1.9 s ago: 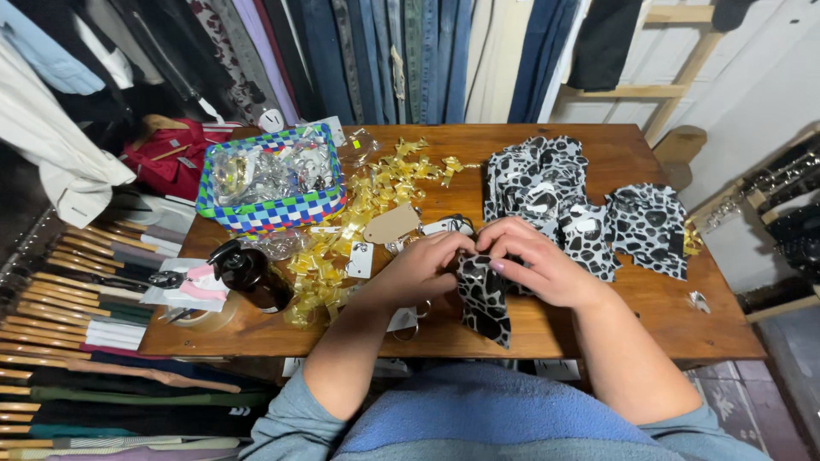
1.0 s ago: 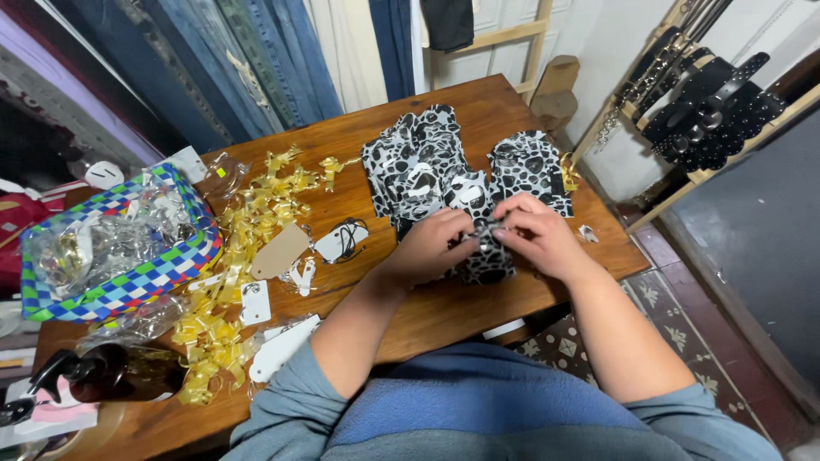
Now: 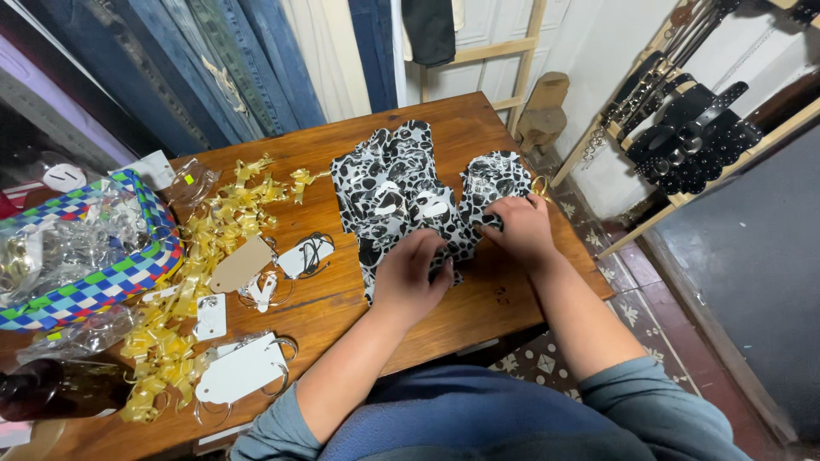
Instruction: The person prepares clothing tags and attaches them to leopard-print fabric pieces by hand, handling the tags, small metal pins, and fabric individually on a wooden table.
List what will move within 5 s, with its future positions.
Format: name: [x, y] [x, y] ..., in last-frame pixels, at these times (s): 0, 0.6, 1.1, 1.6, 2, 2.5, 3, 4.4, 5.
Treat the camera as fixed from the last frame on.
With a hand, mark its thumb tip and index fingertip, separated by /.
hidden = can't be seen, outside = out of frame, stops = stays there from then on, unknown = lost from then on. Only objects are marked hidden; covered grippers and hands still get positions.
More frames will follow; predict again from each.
leopard-print pouch: [496, 186] [496, 187] [497, 182] [569, 179] [519, 207] [390, 258] [217, 295] [168, 316] [190, 285]
small white earring card: [210, 316] [210, 316] [210, 316] [210, 316] [210, 316] [210, 316] [210, 316] [233, 293] [289, 271]
left hand: [445, 258]/[442, 248] [463, 266]/[456, 251] [477, 231]/[477, 216] [500, 242]/[481, 225] [464, 177]/[468, 198] [393, 241]/[383, 236] [228, 293]/[216, 318] [192, 292]/[179, 292] [254, 295]/[248, 309]
right hand: [483, 228]/[487, 214] [485, 224]/[491, 218] [480, 219]/[491, 218] [605, 188]/[600, 194] [568, 211]/[561, 210] [409, 234]/[409, 241] [279, 289]/[278, 277] [231, 297]/[233, 292] [272, 272]/[279, 267]

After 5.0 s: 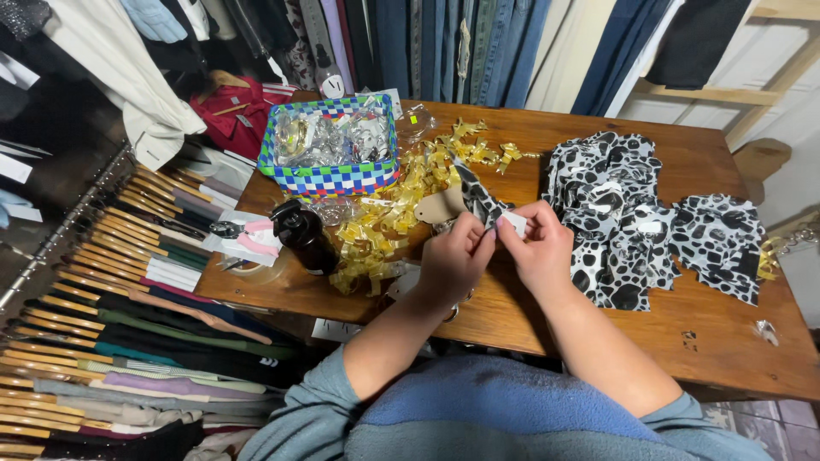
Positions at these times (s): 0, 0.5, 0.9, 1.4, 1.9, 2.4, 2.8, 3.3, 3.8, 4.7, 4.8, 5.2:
leopard-print pouch: [478, 199] [485, 206] [470, 215] [487, 218] [500, 217] [502, 213] [521, 206] [504, 219] [511, 212] [528, 235] [529, 232] [520, 255]
small white earring card: [514, 224] [533, 228] [520, 236] [524, 231] [539, 231] [539, 242] [536, 241] hidden hidden hidden hidden hidden
left hand: [487, 231]/[480, 241] [504, 238]/[493, 252] [508, 234]/[498, 242] [512, 234]/[501, 242] [529, 248]/[514, 256] [520, 252]/[507, 259] [525, 255]/[515, 258] [538, 260]/[525, 266] [527, 250]/[515, 259] [525, 246]/[524, 253] [524, 246]/[524, 251] [508, 233]/[510, 238]
right hand: [501, 219]/[509, 217] [521, 221]/[530, 226] [509, 234]/[506, 233] [516, 232]/[511, 220] [526, 227]/[524, 227] [531, 236]/[544, 247] [528, 236]/[530, 230] [531, 234]/[533, 227] [529, 232]/[532, 236] [537, 243]/[541, 227] [535, 240]/[540, 225] [540, 255]/[544, 251]

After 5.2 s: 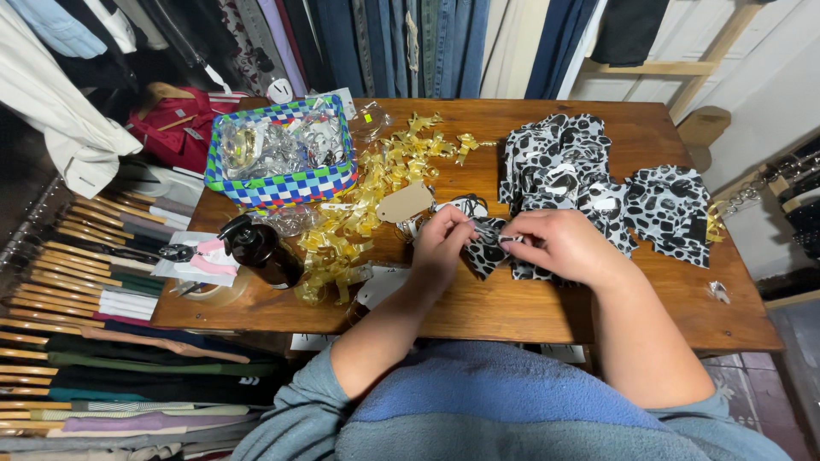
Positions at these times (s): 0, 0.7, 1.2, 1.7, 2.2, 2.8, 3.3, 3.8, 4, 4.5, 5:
leopard-print pouch: [486, 246] [555, 261] [537, 276] [544, 279] [545, 279] [571, 294] [593, 260] [570, 247] stops
leopard-print pouch: [668, 213] [668, 213] [668, 213] [668, 213] [668, 213] [668, 213] [668, 213] [668, 213] [668, 213] [655, 196] [669, 194]
left hand: [472, 225]/[475, 230] [544, 273]/[535, 274] [530, 247]/[493, 254] [537, 249]/[526, 253] [527, 247]/[545, 234] [538, 289]/[556, 270] [570, 232]/[589, 204] [546, 273]/[563, 255] [554, 269]/[572, 237] [617, 284]/[628, 269] [649, 242]/[655, 218]
right hand: [504, 245]/[508, 240] [552, 270]/[563, 267] [554, 282]/[547, 267] [548, 286]/[553, 261] [554, 286]/[555, 267] [574, 285]/[576, 275] [621, 270]/[617, 265] [650, 250]/[666, 235] [659, 243]/[674, 209] [639, 218]/[644, 222] [658, 221]/[659, 234]

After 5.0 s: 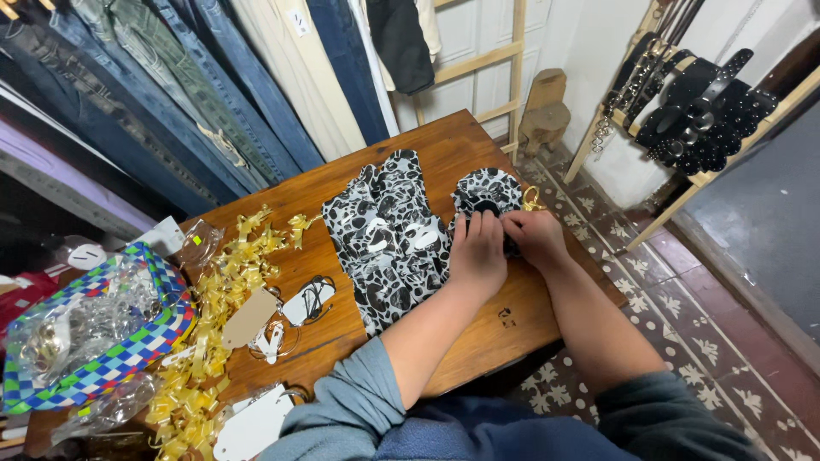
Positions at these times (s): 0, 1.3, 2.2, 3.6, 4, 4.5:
leopard-print pouch: [488, 199] [401, 267] [261, 351] [175, 375] [122, 435] [164, 403]
small clear jewelry packet: hidden hidden hidden hidden [231, 390] [224, 372]
left hand: [496, 245]/[493, 220] [364, 277]/[377, 297] [265, 354]/[261, 354] [160, 374]/[159, 373] [89, 449]/[90, 438] [132, 410]/[133, 396]
right hand: [500, 219]/[508, 230] [458, 234]/[458, 231] [287, 344]/[285, 337] [202, 386]/[203, 350] [234, 418]/[252, 382] [237, 378]/[235, 368]

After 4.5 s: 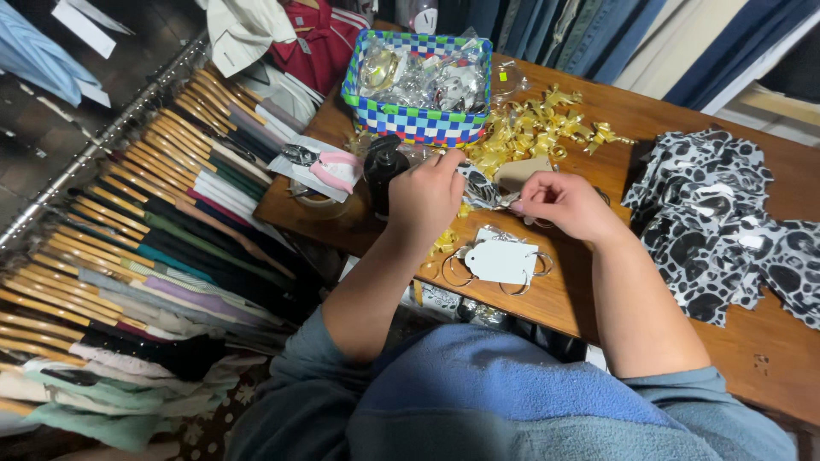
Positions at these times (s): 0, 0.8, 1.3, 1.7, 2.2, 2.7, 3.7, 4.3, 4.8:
leopard-print pouch: [477, 187] [549, 210] [552, 208] [590, 223] [818, 280] [812, 287] [762, 253] stops
leopard-print pouch: [792, 266] [792, 266] [792, 266] [792, 266] [792, 266] [792, 266] outside outside outside
small clear jewelry packet: [510, 201] [565, 175] [566, 195] hidden hidden hidden hidden hidden hidden
left hand: [451, 173]/[460, 163] [521, 194]/[511, 198] [530, 191]/[517, 198] [541, 201]/[529, 201] [701, 276]/[689, 264] [730, 274]/[734, 259] [753, 294]/[799, 291] [799, 271]/[819, 237] outside
right hand: [518, 214]/[519, 206] [557, 178]/[581, 187] [563, 199]/[576, 198] [588, 223]/[600, 220] [737, 279]/[762, 251] [748, 305]/[769, 288] outside outside outside

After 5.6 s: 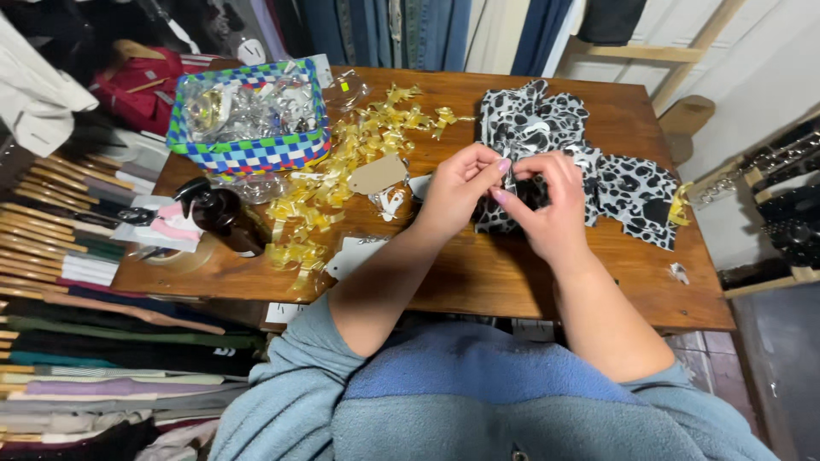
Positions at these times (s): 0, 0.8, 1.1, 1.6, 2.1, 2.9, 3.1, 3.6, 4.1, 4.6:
leopard-print pouch: [509, 186] [414, 194] [415, 201] [409, 181] [384, 158] [349, 181] [368, 193] [397, 193] [355, 170] [388, 149]
small jewelry piece with white tag: [388, 202] [388, 202] [388, 202] [388, 202] [388, 202] [393, 195] [405, 169] [415, 182] [419, 181] [424, 181]
left hand: [504, 164]/[505, 163] [404, 183]/[410, 193] [409, 193]/[406, 199] [394, 192]/[389, 186] [355, 161]/[354, 151] [330, 175]/[320, 177] [356, 179]/[348, 177] [383, 182]/[375, 190] [401, 194]/[391, 189] [382, 189]/[378, 186]
right hand: [496, 189]/[523, 164] [419, 184]/[414, 185] [418, 193]/[417, 190] [425, 184]/[421, 163] [400, 160]/[407, 150] [408, 216]/[409, 211] [422, 183]/[418, 177] [421, 192]/[422, 191] [408, 198]/[411, 204] [420, 194]/[423, 196]

